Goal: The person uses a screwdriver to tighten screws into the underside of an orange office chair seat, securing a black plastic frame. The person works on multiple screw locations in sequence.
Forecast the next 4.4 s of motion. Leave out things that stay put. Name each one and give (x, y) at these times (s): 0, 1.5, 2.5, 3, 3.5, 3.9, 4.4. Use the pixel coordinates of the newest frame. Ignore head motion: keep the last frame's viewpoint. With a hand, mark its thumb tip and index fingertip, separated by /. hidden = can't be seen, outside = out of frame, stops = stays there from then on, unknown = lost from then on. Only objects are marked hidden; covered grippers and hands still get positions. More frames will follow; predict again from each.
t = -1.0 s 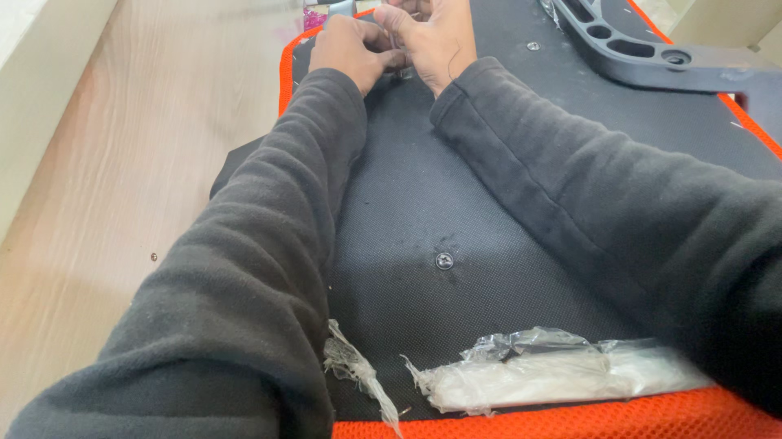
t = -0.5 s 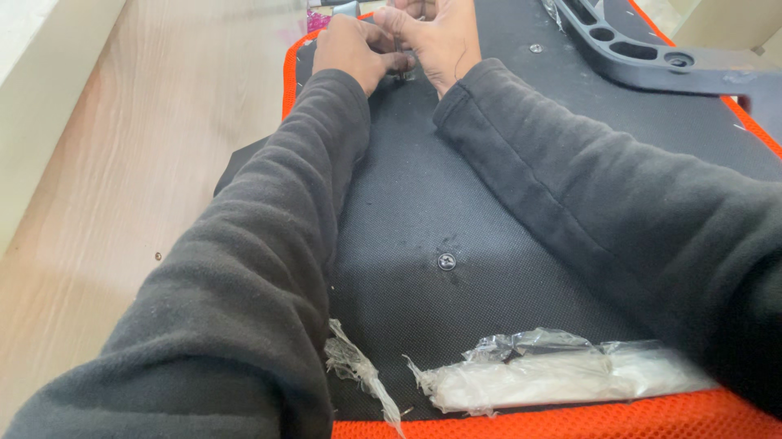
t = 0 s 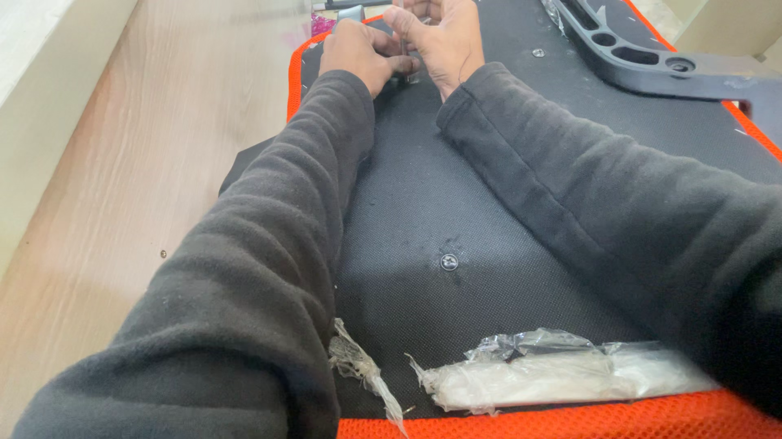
screwdriver with metal shaft: (402, 39) outside (405, 16) outside (413, 15) (410, 8) (411, 4)
left hand: (413, 66)/(399, 53) (408, 53)/(403, 41) (415, 39)/(397, 30) (419, 45)/(404, 41) (419, 44)/(401, 34) (427, 58)/(412, 40) (424, 60)/(404, 46)
right hand: (392, 16)/(398, 13) (401, 3)/(398, 10) outside/(388, 12) (407, 1)/(404, 2) outside outside outside

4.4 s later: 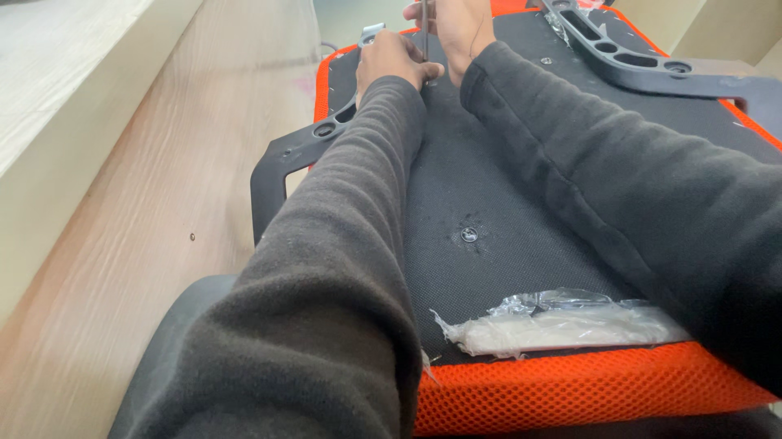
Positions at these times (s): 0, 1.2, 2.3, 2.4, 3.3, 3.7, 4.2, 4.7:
screwdriver with metal shaft: (425, 24) (424, 32) (437, 33) (445, 32) outside outside outside outside
left hand: (438, 72)/(419, 61) (435, 55)/(416, 44) (442, 86)/(428, 51) (440, 84)/(435, 72) (538, 41)/(542, 34) (552, 56)/(535, 45) (553, 66)/(542, 59) (542, 52)/(539, 47)
right hand: outside/(420, 1) (418, 12)/(424, 10) (439, 6)/(425, 19) (446, 7)/(432, 19) outside/(554, 1) (554, 8)/(552, 9) outside outside

